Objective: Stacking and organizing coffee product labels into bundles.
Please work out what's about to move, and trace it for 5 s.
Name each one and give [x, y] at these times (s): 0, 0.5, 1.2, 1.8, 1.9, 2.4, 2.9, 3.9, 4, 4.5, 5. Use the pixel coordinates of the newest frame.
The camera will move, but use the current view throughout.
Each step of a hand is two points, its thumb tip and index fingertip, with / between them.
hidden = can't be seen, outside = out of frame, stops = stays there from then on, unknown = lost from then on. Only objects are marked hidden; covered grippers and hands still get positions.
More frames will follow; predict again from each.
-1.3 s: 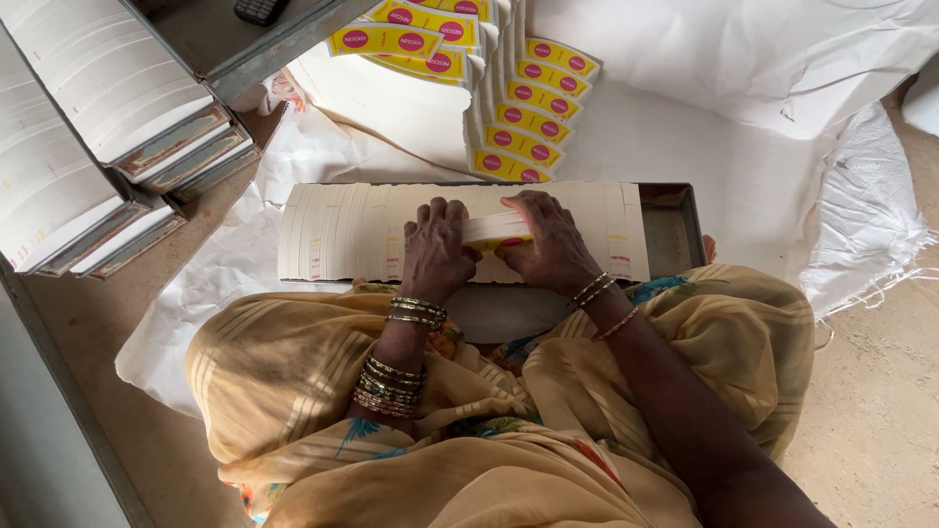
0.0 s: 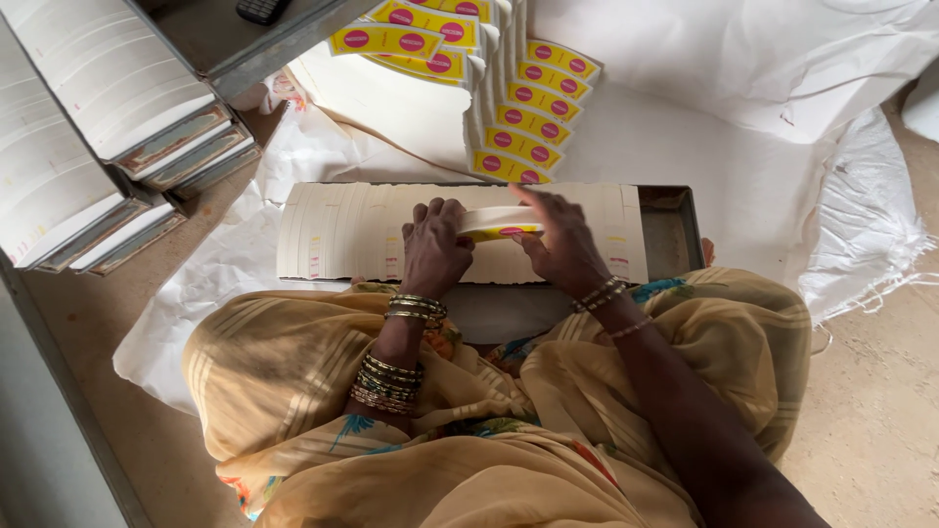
left hand: [468, 245]/[461, 217] [487, 242]/[474, 210] [493, 227]/[468, 204] [480, 230]/[464, 207] [472, 237]/[461, 200] [486, 229]/[453, 188] [475, 232]/[459, 196] [476, 222]/[448, 190] [487, 218]/[454, 178] [483, 216]/[463, 175] [470, 236]/[468, 208]
right hand: [516, 242]/[515, 184] [528, 231]/[529, 167] [518, 232]/[525, 198] [525, 232]/[527, 178] [524, 234]/[527, 176] [521, 228]/[538, 175] [523, 232]/[524, 187] [521, 222]/[539, 178] [520, 224]/[533, 188] [513, 226]/[522, 190] [517, 234]/[516, 188]

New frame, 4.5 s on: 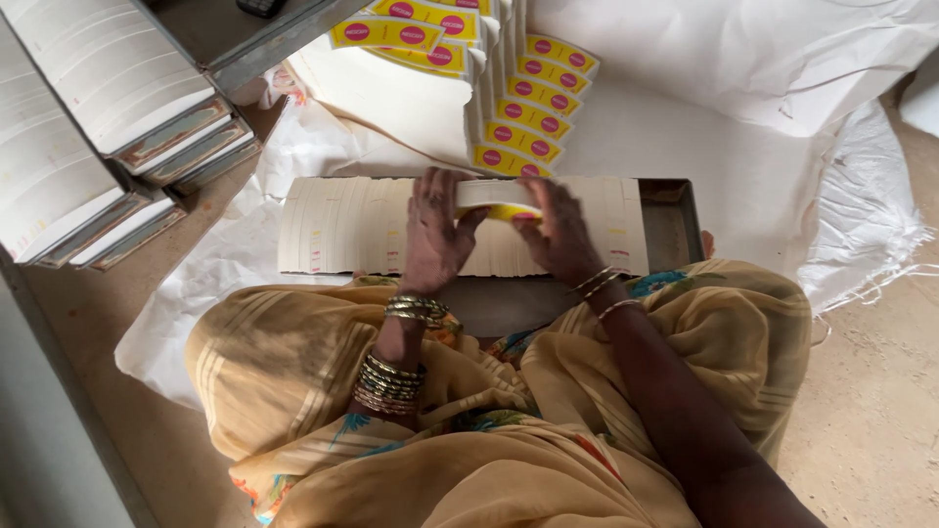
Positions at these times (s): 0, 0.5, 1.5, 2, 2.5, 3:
left hand: [482, 210]/[461, 169] [470, 230]/[468, 202] [478, 223]/[467, 201] [495, 213]/[470, 190] [468, 228]/[466, 201] [485, 224]/[469, 200]
right hand: [512, 220]/[520, 184] [516, 227]/[515, 181] [524, 223]/[519, 175] [526, 218]/[528, 181] [533, 222]/[530, 164] [548, 215]/[538, 168]

